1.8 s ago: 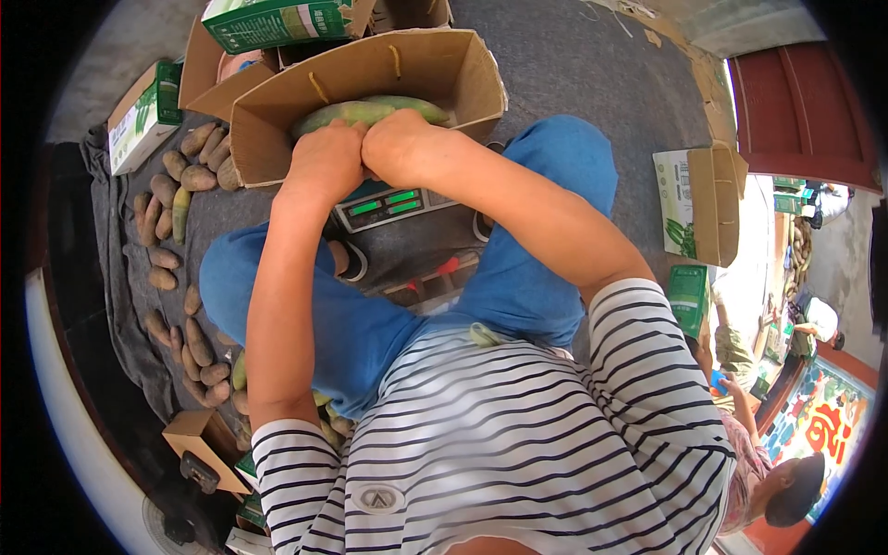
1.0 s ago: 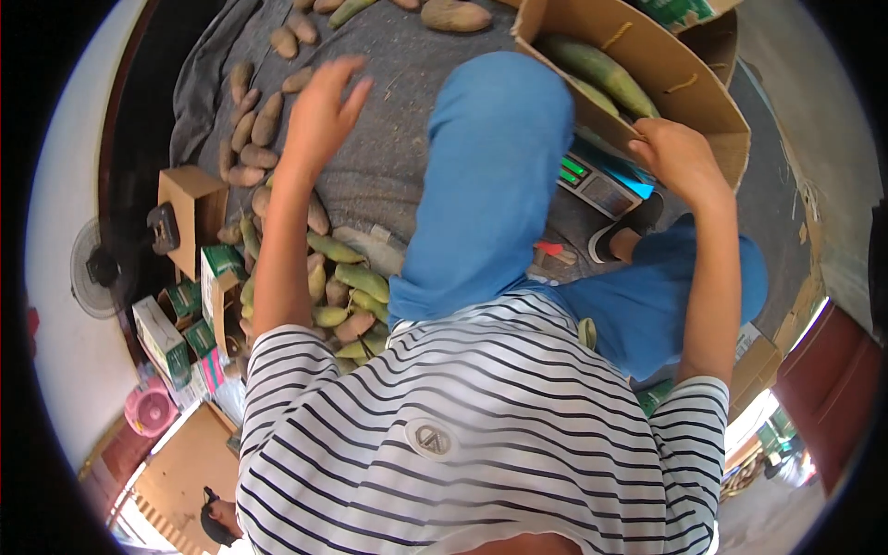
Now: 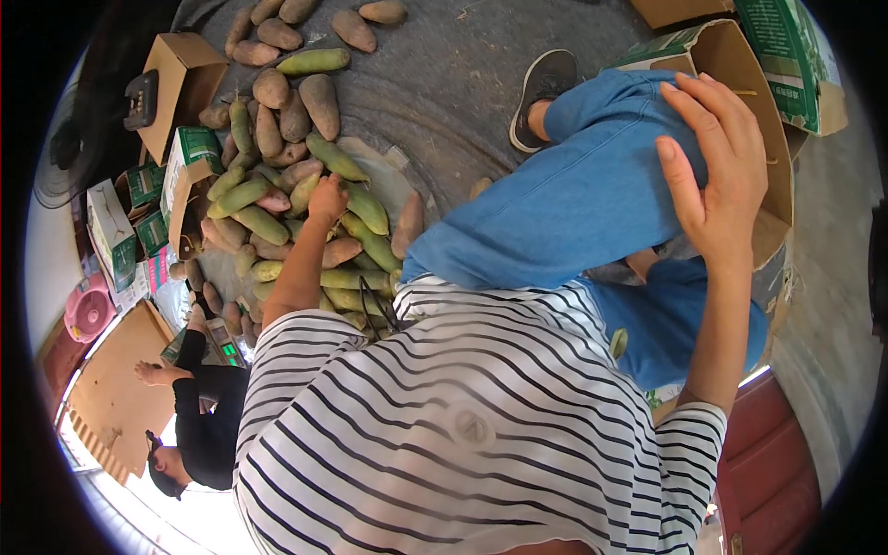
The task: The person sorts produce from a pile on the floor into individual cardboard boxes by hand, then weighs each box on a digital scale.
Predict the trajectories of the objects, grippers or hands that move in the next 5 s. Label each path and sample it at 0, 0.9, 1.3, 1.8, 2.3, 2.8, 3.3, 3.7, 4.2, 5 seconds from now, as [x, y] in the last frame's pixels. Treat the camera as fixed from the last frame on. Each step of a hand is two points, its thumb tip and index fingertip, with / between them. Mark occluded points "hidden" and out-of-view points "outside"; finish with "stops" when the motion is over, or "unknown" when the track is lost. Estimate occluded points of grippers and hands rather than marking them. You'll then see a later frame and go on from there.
cardboard produce box with yellow handles: [721, 104] [721, 104] [721, 104] [721, 104] [721, 104] [723, 141] [731, 148] [735, 156] [749, 177] [727, 148]
plump brown sweet potato: hidden hidden hidden [365, 174] outside [805, 218] [763, 196] [733, 210] stops
left hand: [343, 191]/[338, 176] [352, 227]/[344, 222] [355, 250]/[346, 239] [376, 187]/[362, 161] [615, 24]/outside [800, 224]/[828, 183] [769, 205]/[773, 162] [774, 188]/[778, 165] [759, 182]/[762, 159] [681, 149]/[680, 135]
right hand: [662, 139]/[674, 97] [668, 138]/[669, 99] [678, 141]/[682, 100] [651, 158]/[672, 113] [738, 206]/[753, 178] [694, 202]/[708, 194] [701, 217]/[713, 200] [695, 213]/[711, 205] [753, 215]/[759, 212] [685, 141]/[699, 142]

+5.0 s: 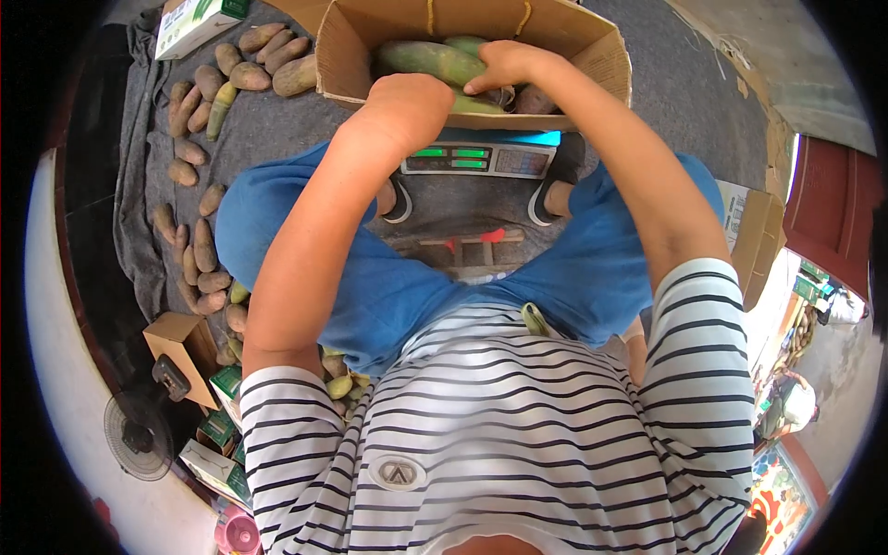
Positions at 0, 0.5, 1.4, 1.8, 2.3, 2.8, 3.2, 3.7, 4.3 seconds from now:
large long green radish: [436, 64] [486, 30] [314, 327] [301, 315] hidden hidden hidden hidden hidden
left hand: [433, 124]/[423, 114] [444, 48]/outside [305, 325]/[310, 329] [262, 306]/[267, 304] [265, 205]/[241, 173] [306, 157]/[286, 141] [312, 131]/[287, 128] [430, 98]/[424, 65] [442, 125]/[437, 108]
right hand: [464, 91]/[487, 70] [528, 5]/[542, 32] [626, 87]/[629, 75] [608, 93]/[612, 79] [611, 104]/[614, 93] [602, 104]/[608, 97] [595, 100]/[600, 89] [585, 95]/[589, 81] [574, 88]/[578, 71]

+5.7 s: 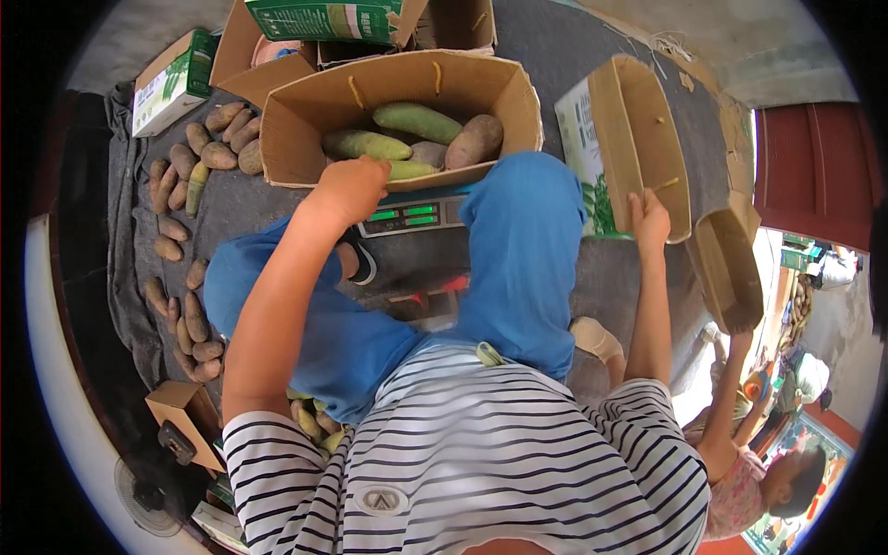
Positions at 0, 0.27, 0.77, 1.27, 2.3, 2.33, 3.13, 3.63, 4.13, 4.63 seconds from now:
cardboard produce box with yellow handles: [402, 122] [401, 121] [397, 121] [402, 122] [434, 124] [443, 125] [631, 227] [638, 222] [642, 198] [648, 212]
cardboard produce box with yellow handles: [622, 150] [584, 58] [538, 42] [565, 69] stops
plump brown sweet potato: [475, 143] [475, 143] [475, 143] [475, 143] [492, 145] [498, 147] [633, 272] [638, 265] [660, 229] [668, 219]
left hand: [379, 192]/[375, 177] [380, 196]/[375, 180] [377, 196]/[374, 184] [383, 174]/[369, 148] [292, 127]/[287, 135] [298, 125]/[294, 133] [605, 159]/[599, 157] [418, 174]/[419, 163] [411, 191]/[410, 177] [406, 189]/[407, 172]
right hand: [632, 193]/[638, 196] [597, 86]/[607, 85] [578, 50]/[570, 53] [527, 117]/[540, 118] [547, 127]/[548, 127] [555, 131]/[555, 130] [675, 293]/[675, 296] [647, 265]/[622, 265] [678, 248]/[673, 246] [673, 253]/[671, 255]

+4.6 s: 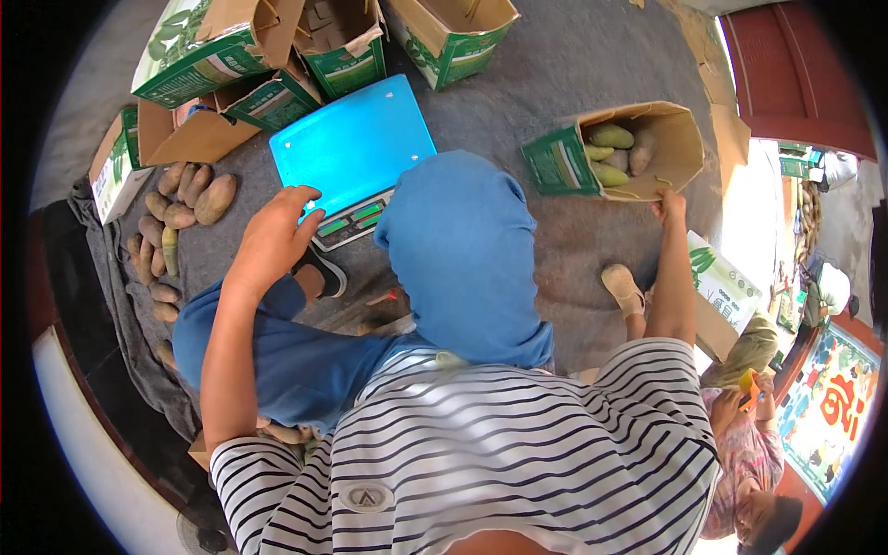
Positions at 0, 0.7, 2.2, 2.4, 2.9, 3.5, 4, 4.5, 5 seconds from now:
cardboard produce box with yellow handles: [615, 150] [641, 195] stops
cardboard produce box with yellow handles: [451, 37] [451, 37] [337, 114] [352, 106] [297, 140] [255, 176] [243, 180] [236, 181] [256, 169]
left hand: [315, 216]/[313, 198] [329, 207]/[323, 189] [244, 171]/[221, 163] [289, 191]/[264, 175] [278, 209]/[274, 189] [308, 195]/[293, 199] [258, 185]/[252, 200] [252, 207]/[248, 210] [329, 154]/[321, 171]
right hand: [657, 187]/[655, 189] [493, 42]/[491, 27] [373, 10]/[388, 5] [462, 34]/[482, 40] [394, 109]/[417, 125] [251, 157]/[265, 135] [203, 176]/[228, 147] [195, 121]/[211, 126] [278, 73]/[269, 63]

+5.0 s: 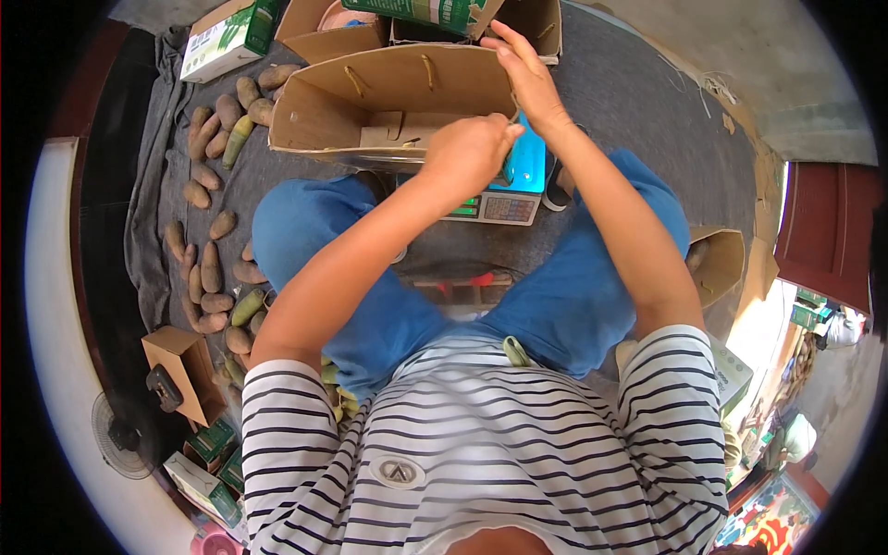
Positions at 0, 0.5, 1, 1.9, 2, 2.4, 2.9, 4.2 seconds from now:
cardboard produce box with yellow handles: [395, 108] [439, 112] [435, 114] [427, 104] [420, 98] [437, 102] stops
left hand: [516, 130]/[493, 139] [461, 164]/[464, 152] [457, 145]/[453, 127] [318, 388]/[304, 379] [317, 388]/[307, 378] [317, 389]/[307, 379] [265, 335]/[251, 332] [337, 383]/[326, 377]
right hand: [503, 45]/[490, 32] [554, 86]/[565, 87] [490, 140]/[488, 131] [502, 157]/[505, 144] [499, 161]/[503, 147] [499, 161]/[505, 148] [492, 162]/[503, 150] [526, 152]/[511, 140]

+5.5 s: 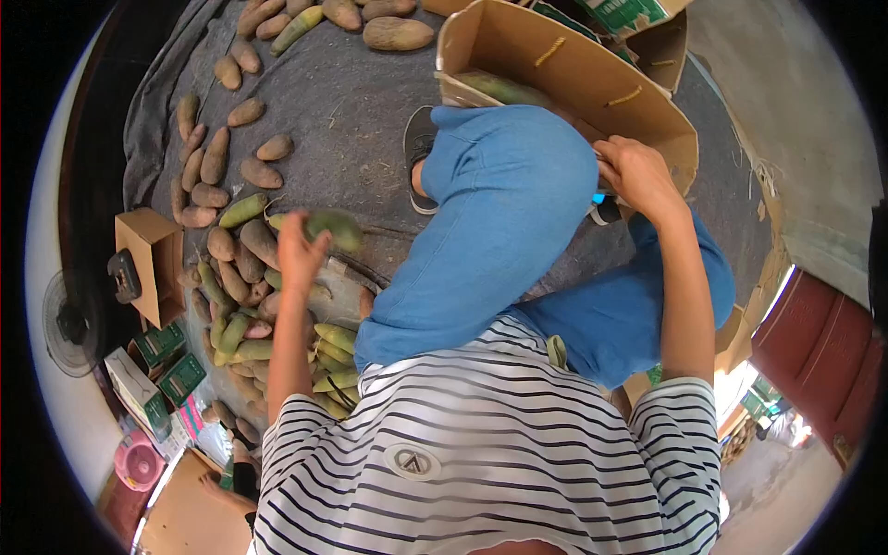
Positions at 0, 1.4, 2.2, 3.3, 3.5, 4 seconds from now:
plump green radish: [330, 229] hidden hidden [489, 96] hidden hidden
tapered reddish sweet potato: [366, 302] [366, 302] [369, 301] [550, 97] stops
left hand: [326, 236]/[309, 217] [352, 307]/[341, 291] [372, 300]/[351, 290] [340, 208]/[340, 199] [335, 242]/[329, 231] [323, 217]/[327, 231]
right hand: [592, 162]/[603, 159] [612, 158]/[604, 141] [613, 161]/[608, 145] [585, 164]/[589, 156] [603, 162]/[593, 149] [605, 160]/[599, 149]

